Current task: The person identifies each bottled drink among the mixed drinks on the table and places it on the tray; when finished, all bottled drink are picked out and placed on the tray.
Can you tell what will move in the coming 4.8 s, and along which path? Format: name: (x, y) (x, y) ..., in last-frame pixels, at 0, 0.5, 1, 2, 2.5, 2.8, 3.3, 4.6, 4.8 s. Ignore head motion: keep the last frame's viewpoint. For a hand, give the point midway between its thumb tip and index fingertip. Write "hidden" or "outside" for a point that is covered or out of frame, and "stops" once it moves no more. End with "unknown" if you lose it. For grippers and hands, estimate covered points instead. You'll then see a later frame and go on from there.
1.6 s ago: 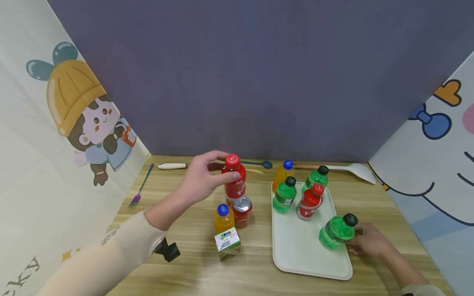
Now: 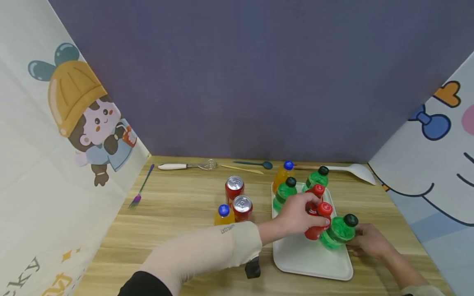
left hand: (329, 215) (330, 228) (330, 227) (311, 218) (250, 189) (225, 194) (218, 210) (229, 216) (229, 216)
right hand: (349, 243) (349, 243) (349, 244) (349, 240) (349, 244) (350, 246) (351, 250) stops

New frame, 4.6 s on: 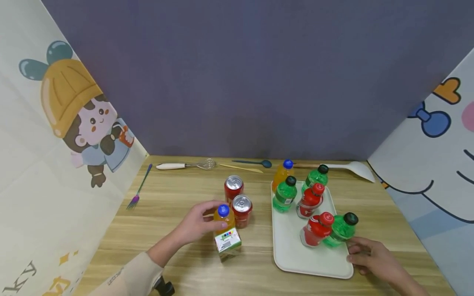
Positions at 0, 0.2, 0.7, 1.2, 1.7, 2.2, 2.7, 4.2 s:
orange drink bottle with blue cap: (224, 220) (224, 221) (223, 221) (218, 219) (218, 214) (217, 201) (227, 191) (294, 222)
left hand: (229, 216) (229, 216) (227, 216) (221, 211) (220, 205) (220, 190) (229, 179) (306, 214)

